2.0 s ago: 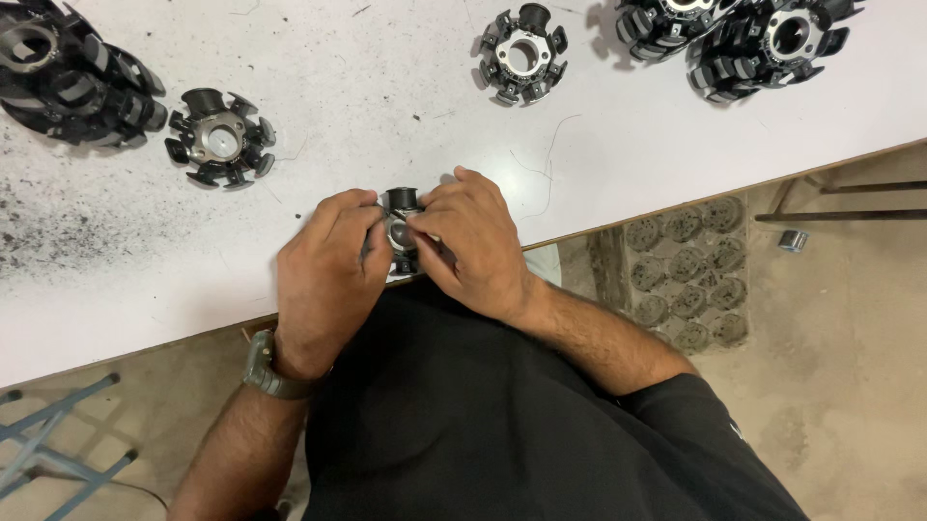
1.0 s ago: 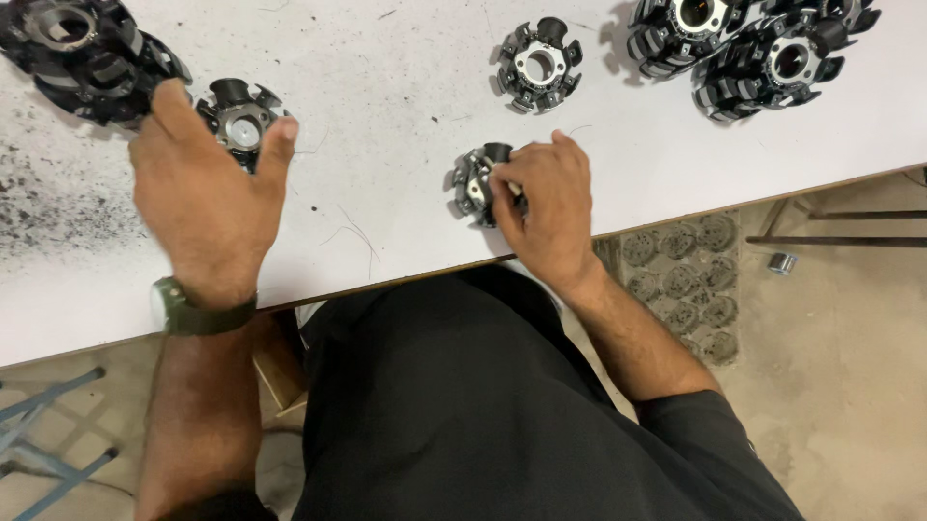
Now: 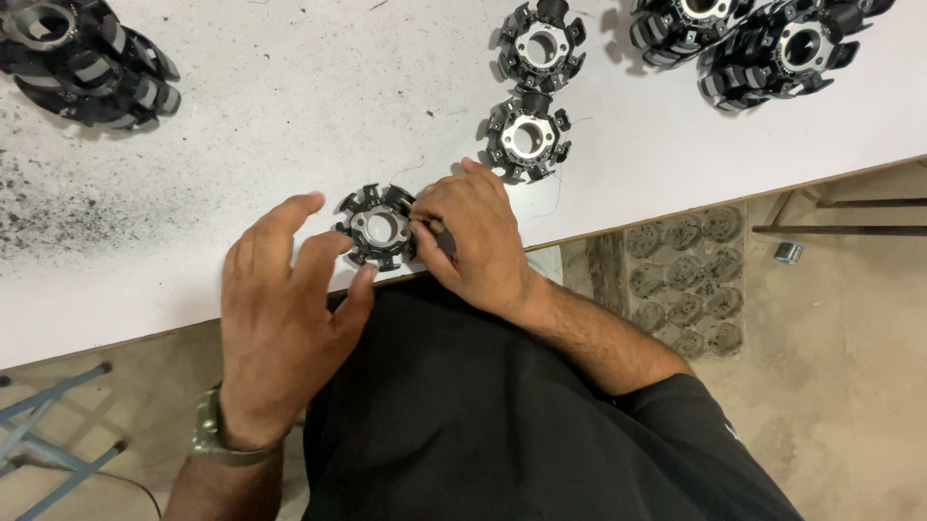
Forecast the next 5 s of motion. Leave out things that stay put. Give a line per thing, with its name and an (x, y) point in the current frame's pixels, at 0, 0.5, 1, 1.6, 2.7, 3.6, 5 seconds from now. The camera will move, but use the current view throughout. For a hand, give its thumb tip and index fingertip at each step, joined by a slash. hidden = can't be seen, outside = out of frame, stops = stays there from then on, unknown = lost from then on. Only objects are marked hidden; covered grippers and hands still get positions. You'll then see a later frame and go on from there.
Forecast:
small blade with taped handle: (430, 223) (424, 234) (427, 233) (420, 231) (424, 234) (423, 232) (389, 220)
left hand: (369, 271)/(348, 255) (382, 223)/(372, 213) (378, 226)/(370, 219) (388, 222)/(379, 220) (386, 223)/(378, 223) (387, 225)/(379, 225) (379, 224)/(367, 240)
right hand: (416, 227)/(417, 210) (412, 236)/(410, 220) (410, 239)/(412, 220) (409, 234)/(408, 217) (411, 235)/(410, 221) (409, 234)/(410, 217) (396, 237)/(397, 223)

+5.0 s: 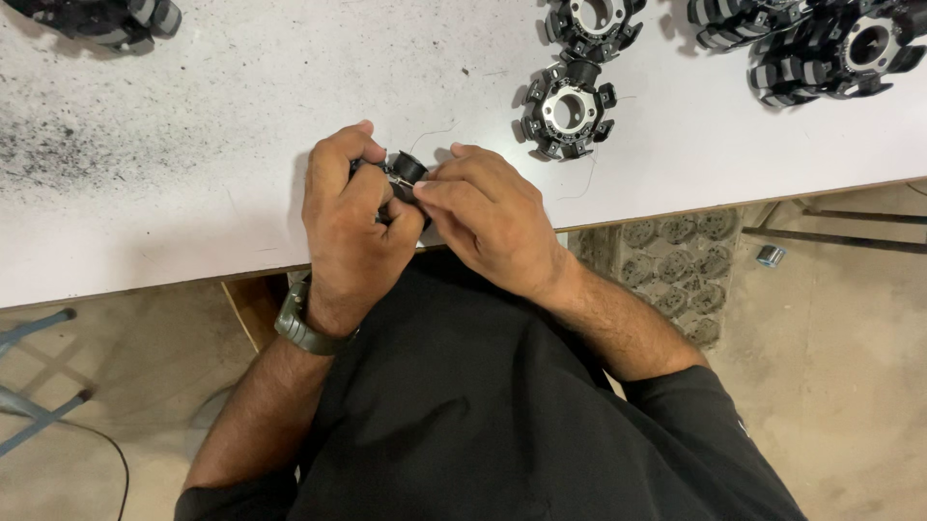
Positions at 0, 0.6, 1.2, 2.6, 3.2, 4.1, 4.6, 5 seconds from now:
black stator core with metal hub: (568, 110) (568, 110) (568, 110) (568, 110) (568, 110) (616, 39) outside outside
black stator core with metal hub: (388, 192) (393, 197) (398, 196) (407, 200) (431, 195) (629, 11) outside outside
black stator core with metal hub: (595, 12) (595, 12) (595, 12) (595, 12) (595, 12) (608, 65) outside outside
small blade with taped handle: (413, 187) (470, 187) (449, 190) (422, 194) (558, 187) (686, 128) (713, 117) (413, 193)
left hand: (396, 189)/(383, 205) (361, 201)/(337, 191) (385, 182)/(379, 158) (377, 201)/(381, 197) (429, 217)/(405, 134) (615, 109)/outside (584, 90)/outside outside
right hand: (417, 206)/(422, 190) (460, 190)/(468, 176) (435, 193)/(441, 181) (425, 211)/(428, 199) (554, 196)/(573, 192) (684, 145)/(709, 135) (711, 127)/(739, 118) (416, 208)/(407, 185)

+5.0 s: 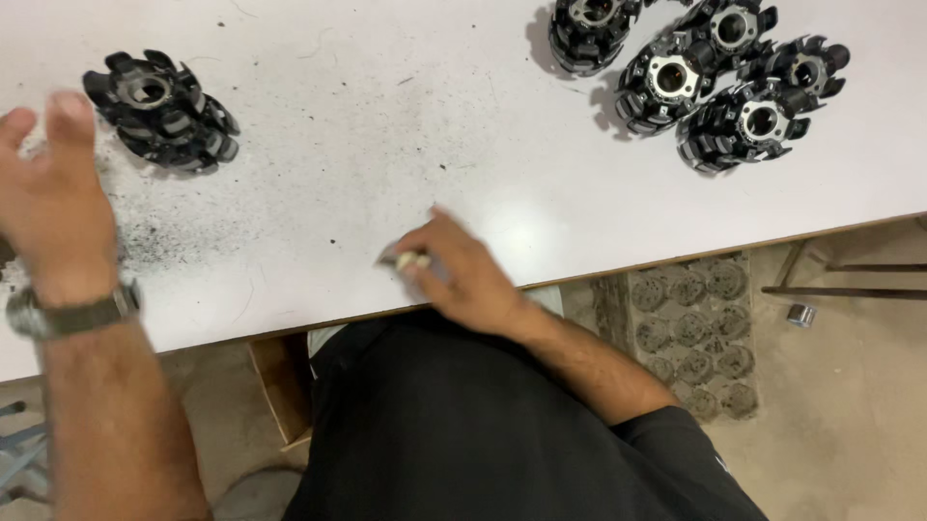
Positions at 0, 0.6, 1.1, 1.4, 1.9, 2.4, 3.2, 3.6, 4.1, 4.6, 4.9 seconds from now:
black stator core with metal hub: (145, 91) (293, 209) (419, 247) (424, 247) (424, 252) (420, 255) (419, 254) (418, 257) (418, 253) (427, 258) (428, 261)
black stator core with metal hub: (168, 117) (300, 217) (298, 187) stops
black stator core with metal hub: (193, 136) (306, 228) (312, 198) stops
small blade with taped handle: (406, 260) (478, 209) (517, 221) (480, 243) (461, 260) (457, 260) (439, 250) (465, 254) (465, 251) (462, 263) (452, 263)
left hand: (72, 86)/(25, 84) (338, 264)/(295, 164) (462, 267)/(405, 176) (431, 260)/(434, 231) (427, 253)/(421, 243) (429, 260)/(425, 251) (425, 257)/(419, 253) (415, 258)/(398, 242) (409, 239)/(407, 227) (413, 244)/(413, 229) (408, 249)/(408, 236)
right hand: (409, 272)/(401, 254) (484, 220)/(488, 202) (520, 234)/(529, 215) (478, 253)/(485, 232) (450, 264)/(454, 246) (447, 261)/(448, 243) (442, 266)/(441, 253) (452, 255)/(458, 245) (450, 250)/(455, 243) (446, 260)/(449, 251) (441, 266)/(442, 252)

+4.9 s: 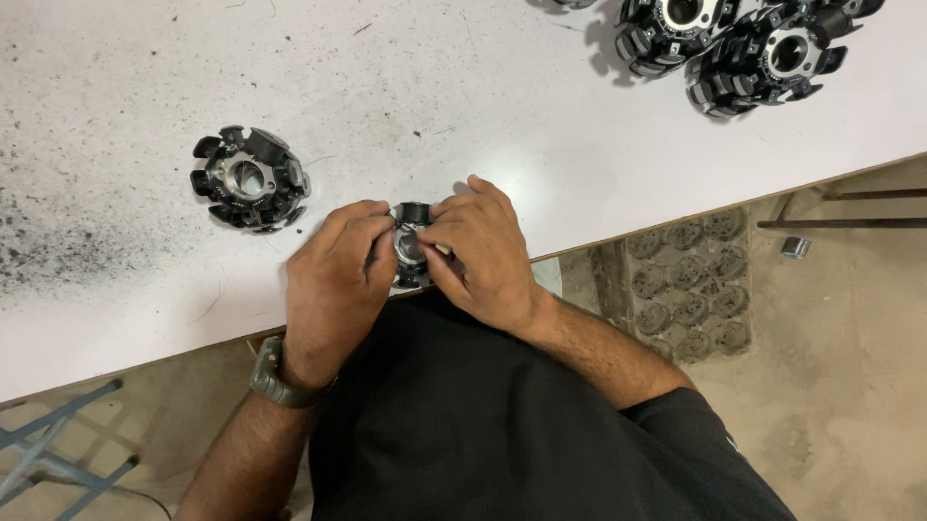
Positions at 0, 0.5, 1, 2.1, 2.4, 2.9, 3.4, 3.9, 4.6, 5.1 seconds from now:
black stator core with metal hub: (410, 246) (402, 248) (444, 225) (556, 84) stops
black stator core with metal hub: (245, 177) (245, 177) (245, 177) (407, 236) stops
small blade with taped handle: (437, 246) (424, 242) (484, 221) (457, 229) (460, 244) (448, 249) (452, 242) (429, 230) (459, 229) (456, 225)
left hand: (386, 233)/(385, 219) (382, 246)/(382, 238) (326, 217)/(246, 173) (362, 291)/(346, 279) (418, 239)/(409, 216) (407, 238)/(403, 229) (413, 233)/(402, 238) (411, 235)/(401, 238) (401, 230)/(389, 212) (388, 233)/(393, 219)
right hand: (425, 248)/(425, 236) (419, 253)/(421, 245) (465, 215)/(468, 204) (444, 229)/(449, 217) (449, 243)/(450, 229) (440, 247)/(440, 229) (441, 245)/(444, 231) (437, 249)/(432, 234) (445, 231)/(448, 219) (442, 227)/(444, 212)

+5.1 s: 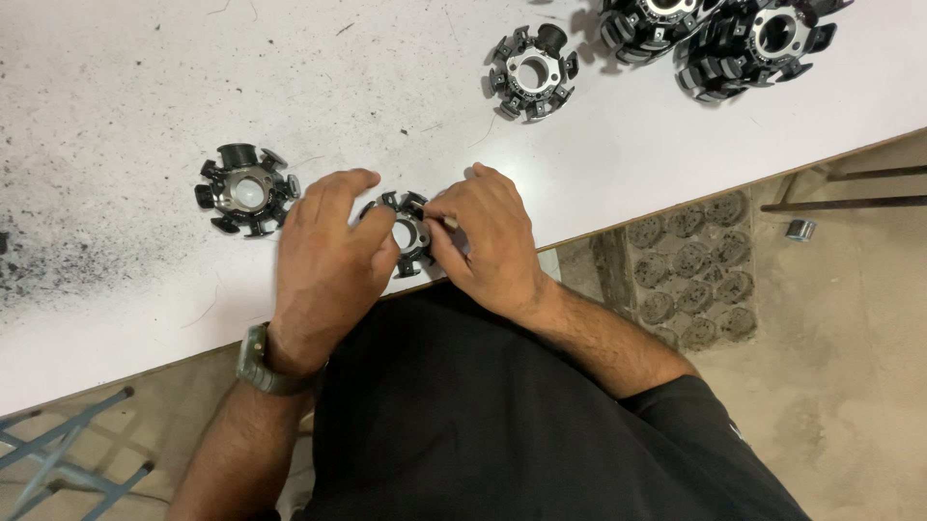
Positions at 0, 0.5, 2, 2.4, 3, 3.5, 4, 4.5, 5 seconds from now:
black stator core with metal hub: (397, 234) (410, 238) (470, 129) stops
black stator core with metal hub: (248, 191) (248, 191) (340, 219) (369, 237) (369, 245) stops
small blade with taped handle: (446, 221) (439, 242) (466, 183) (422, 226) (426, 239) (420, 251) (417, 250) (415, 250) (432, 242)
left hand: (380, 233)/(383, 218) (390, 228)/(388, 212) (383, 254)/(309, 154) (393, 249)/(372, 235) (380, 258)/(369, 233) (376, 242)/(370, 229) (384, 239)/(375, 236) (381, 243)/(372, 240) (350, 248)/(330, 240)
right hand: (433, 224)/(434, 209) (426, 244)/(424, 231) (453, 183)/(458, 170) (412, 229)/(412, 217) (421, 243)/(419, 230) (411, 250)/(408, 237) (406, 250)/(406, 239) (404, 250)/(401, 237) (414, 239)/(418, 229)

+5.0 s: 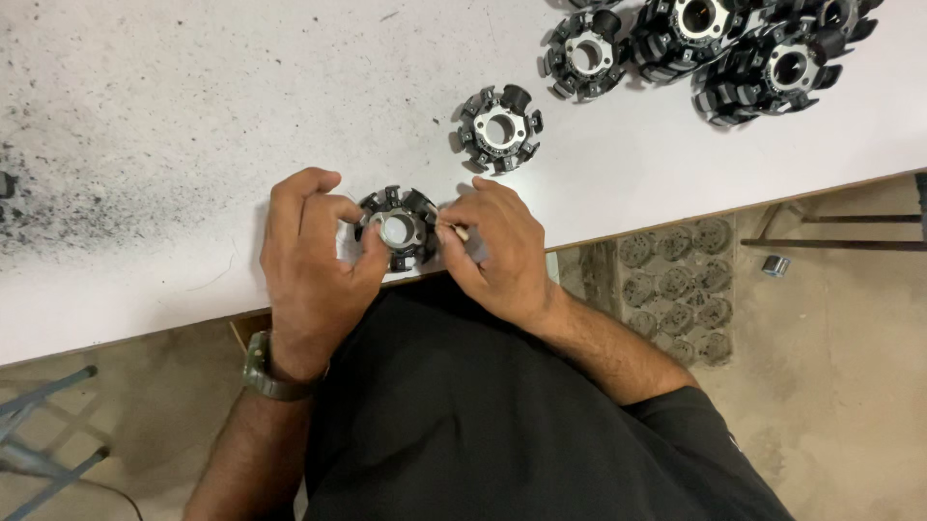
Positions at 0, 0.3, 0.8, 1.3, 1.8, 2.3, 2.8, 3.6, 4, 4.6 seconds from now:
black stator core with metal hub: (587, 55) (587, 55) (587, 55) (587, 55) (587, 55) (587, 55) (587, 55) (587, 55) (614, 68) (634, 3)
black stator core with metal hub: (498, 130) (498, 130) (498, 130) (498, 130) (498, 130) (498, 130) (498, 130) (498, 130) (614, 61) outside
black stator core with metal hub: (395, 229) (393, 224) (396, 225) (403, 228) (408, 232) (405, 234) (406, 232) (528, 104) (633, 47) outside
small blade with taped handle: (456, 229) (447, 222) (448, 218) (449, 221) (435, 228) (432, 237) (408, 216) (616, 156) (627, 162) (640, 152)
left hand: (373, 227)/(356, 217) (396, 217)/(383, 198) (380, 209)/(376, 196) (396, 217)/(393, 203) (382, 224)/(381, 210) (377, 233)/(378, 222) (384, 232)/(375, 216) (550, 152)/(545, 32) (650, 86)/outside (577, 171)/(589, 51)
right hand: (438, 224)/(445, 214) (431, 221)/(435, 213) (434, 219)/(439, 211) (435, 223)/(438, 210) (422, 233)/(423, 216) (422, 239)/(423, 230) (421, 233)/(418, 219) (617, 171)/(637, 160) (629, 171)/(649, 160) (644, 164)/(662, 153)

